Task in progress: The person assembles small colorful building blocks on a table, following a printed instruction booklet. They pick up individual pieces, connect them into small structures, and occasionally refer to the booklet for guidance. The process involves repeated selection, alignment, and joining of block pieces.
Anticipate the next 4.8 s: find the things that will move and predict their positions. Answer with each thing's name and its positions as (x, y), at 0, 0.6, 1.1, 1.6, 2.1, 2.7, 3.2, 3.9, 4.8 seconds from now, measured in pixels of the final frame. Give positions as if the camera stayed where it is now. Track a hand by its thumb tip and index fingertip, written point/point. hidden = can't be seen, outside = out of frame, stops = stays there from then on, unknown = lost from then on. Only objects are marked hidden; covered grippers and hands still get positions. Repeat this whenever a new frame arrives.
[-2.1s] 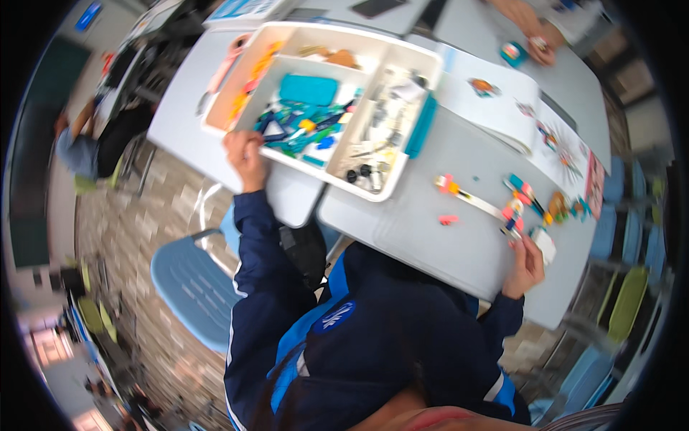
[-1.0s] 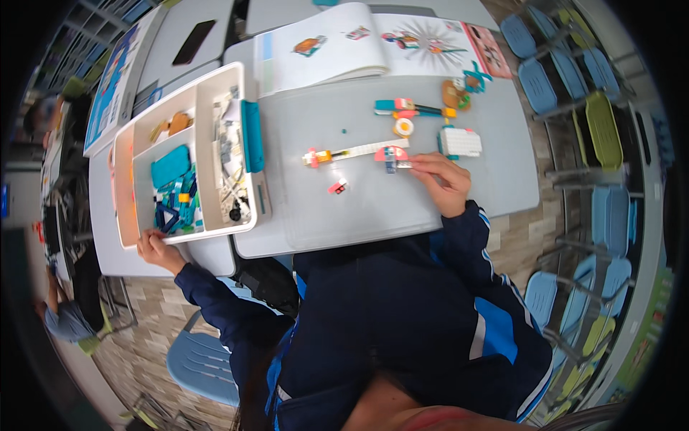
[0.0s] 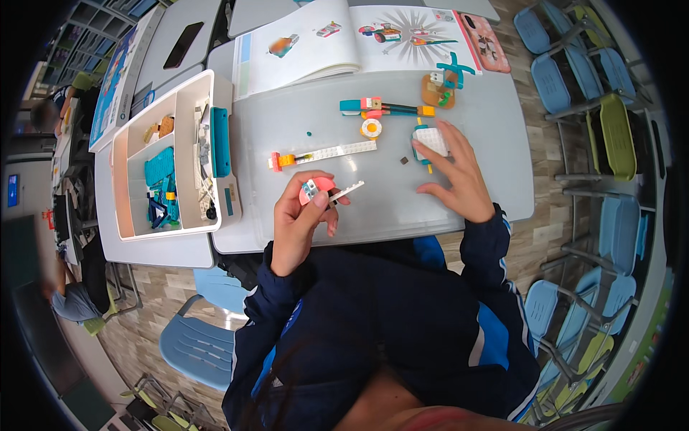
pink block head with eyes on a white plate: (324, 193) (323, 193) (335, 188) (332, 201) (344, 205) (367, 162) (411, 108) (399, 127) (410, 104)
white and teal motor block with yellow axles: (430, 144) (453, 159) (414, 212) (412, 222) (407, 228) (416, 191) (438, 154) (450, 164) (448, 139)
left hand: (325, 195)/(331, 180) (320, 193)/(330, 174) (338, 189)/(348, 162) (339, 215)/(344, 179) (352, 221)/(356, 188) (346, 194)/(352, 150) (391, 205)/(397, 195) (398, 219)/(401, 209) (397, 221)/(401, 210)
right hand: (420, 188)/(417, 149) (427, 173)/(446, 154) (391, 236)/(406, 194) (395, 237)/(398, 197) (391, 240)/(383, 210) (393, 206)/(399, 167) (413, 164)/(433, 130) (433, 178)/(435, 138) (435, 149)/(435, 117)

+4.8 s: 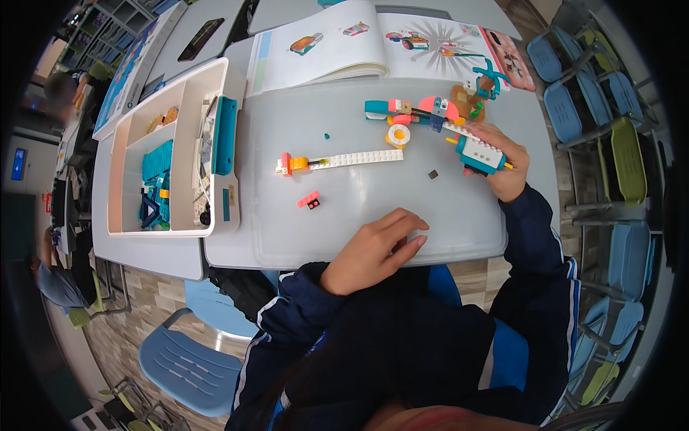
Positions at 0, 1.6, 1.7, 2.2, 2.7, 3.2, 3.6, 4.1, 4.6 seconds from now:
pink block head with eyes on a white plate: (439, 113) (390, 209) (386, 207) (385, 203) (388, 208) (390, 218) (384, 223) stops
white and teal motor block with yellow axles: (480, 153) (456, 206) (457, 199) (468, 153) (468, 158) stops
left hand: (421, 243)/(425, 231) (397, 228)/(392, 202) (393, 224)/(388, 200) (393, 218)/(389, 196) (396, 223)/(395, 202) (411, 230)/(409, 209) (414, 236)/(413, 218) stops
right hand: (463, 166)/(468, 127) (456, 202)/(438, 194) (459, 196)/(440, 186) (484, 170)/(458, 132) (481, 159)/(460, 123) (418, 122)/(390, 102) (409, 114)/(381, 104) (416, 98)/(380, 100) (411, 108)/(380, 101)

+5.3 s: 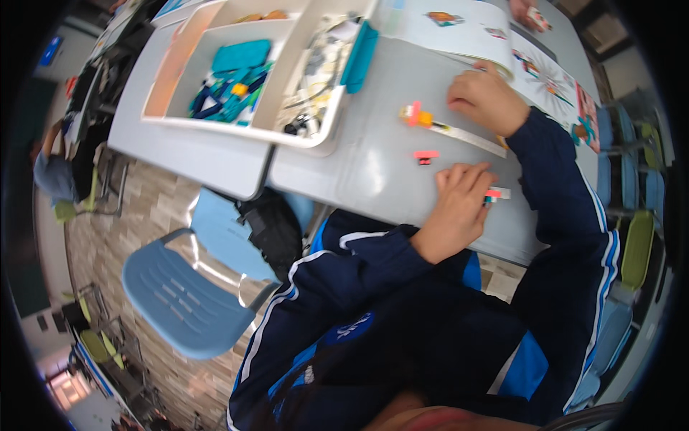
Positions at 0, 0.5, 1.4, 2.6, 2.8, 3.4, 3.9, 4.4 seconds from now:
pink block head with eyes on a white plate: (494, 195) (458, 179) (313, 133) hidden hidden hidden hidden hidden
tiny teal round piece: (428, 145) (395, 199) (253, 170) (194, 152) (194, 151) (194, 157) (209, 147) (211, 150)
large flat teal rounded plate: (241, 56) (241, 56) (241, 56) (234, 67) (235, 71) (247, 61) stops
left hand: (484, 206)/(495, 178) (386, 201)/(383, 167) (246, 178)/(239, 166) (191, 158)/(185, 146) (190, 155)/(186, 143) (185, 159)/(190, 150) (204, 146)/(203, 142) (206, 149)/(207, 144)
right hand: (456, 104)/(457, 102) (409, 198)/(413, 186) (273, 111)/(261, 91) (243, 80)/(233, 78) (239, 82)/(227, 82) (202, 45)/(196, 43) (204, 20)/(203, 26) (211, 24)/(209, 23)

